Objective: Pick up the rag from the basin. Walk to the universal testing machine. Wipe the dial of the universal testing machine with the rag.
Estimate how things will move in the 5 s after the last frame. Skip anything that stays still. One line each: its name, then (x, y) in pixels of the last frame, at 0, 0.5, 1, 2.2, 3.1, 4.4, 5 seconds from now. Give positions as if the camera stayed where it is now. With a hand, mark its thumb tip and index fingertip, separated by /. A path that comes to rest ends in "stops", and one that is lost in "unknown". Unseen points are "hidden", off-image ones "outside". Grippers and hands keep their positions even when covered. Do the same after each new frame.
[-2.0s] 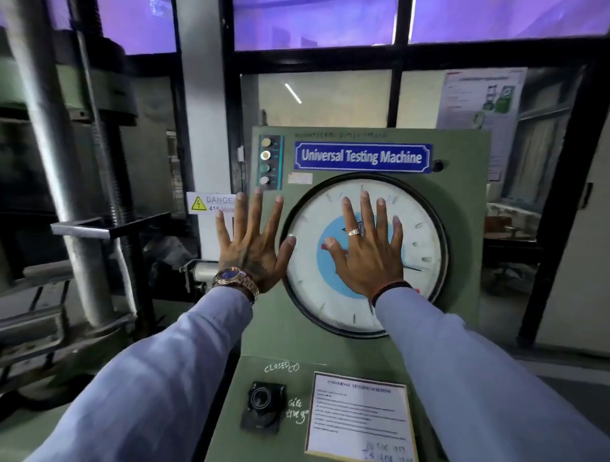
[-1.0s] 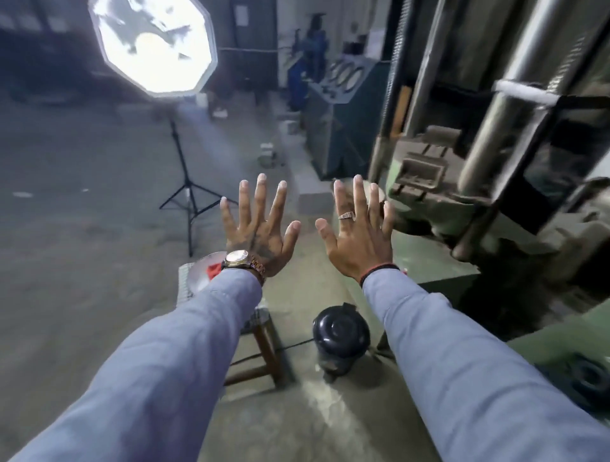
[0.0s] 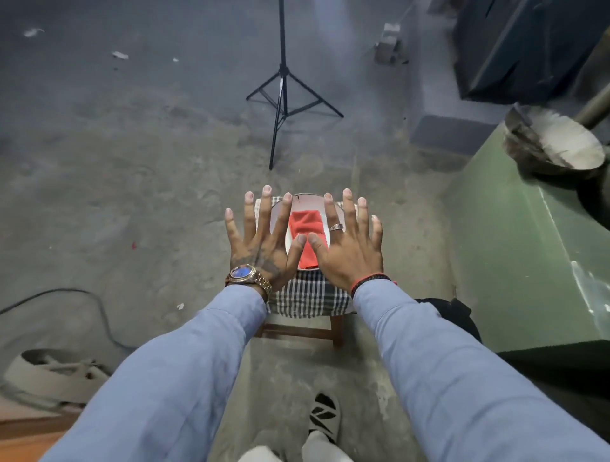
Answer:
left hand: (301, 233)/(283, 194) (293, 241)/(273, 206) (295, 214)/(273, 179) unknown
right hand: (313, 232)/(331, 195) (300, 235)/(330, 218) (302, 221)/(304, 221) unknown

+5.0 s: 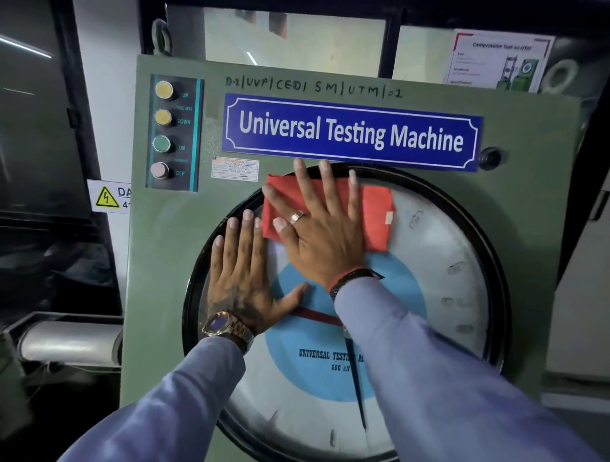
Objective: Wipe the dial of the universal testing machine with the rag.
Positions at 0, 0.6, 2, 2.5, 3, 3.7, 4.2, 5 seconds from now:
red folded rag: (328, 212) (450, 264) (414, 196) (272, 202) (383, 186) (426, 206) (290, 198) (409, 232)
left hand: (302, 280)/(251, 220) (323, 271)/(272, 208) (320, 284)/(287, 218) (286, 309)/(250, 252) (309, 285)/(273, 224) (326, 272)/(290, 210) (292, 299)/(251, 245) (307, 288)/(264, 228)
right hand: (282, 218)/(273, 181) (419, 243)/(437, 215) (359, 165)/(372, 151) (219, 216)/(226, 202) (339, 168)/(346, 142) (377, 182)/(387, 150) (242, 211)/(234, 182) (353, 220)/(371, 181)

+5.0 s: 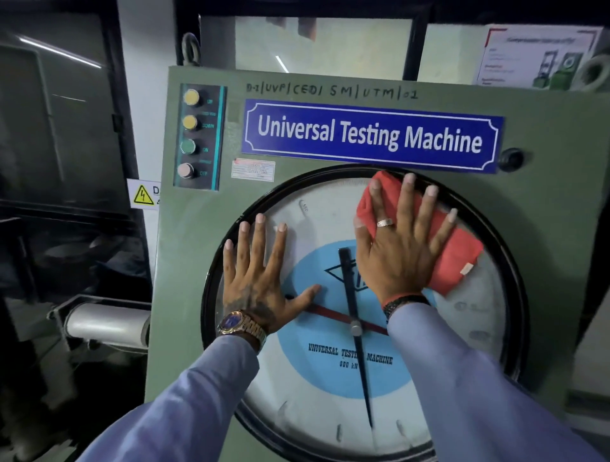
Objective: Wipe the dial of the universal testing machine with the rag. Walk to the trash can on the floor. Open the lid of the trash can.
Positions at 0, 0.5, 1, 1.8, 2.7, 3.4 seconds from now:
red folded rag: (419, 233) (352, 211) (157, 311) hidden hidden outside
left hand: (316, 284)/(277, 225) (257, 246)/(207, 191) outside unknown
right hand: (363, 220)/(382, 182) (376, 183)/(366, 165) (244, 250)/(161, 223) unknown

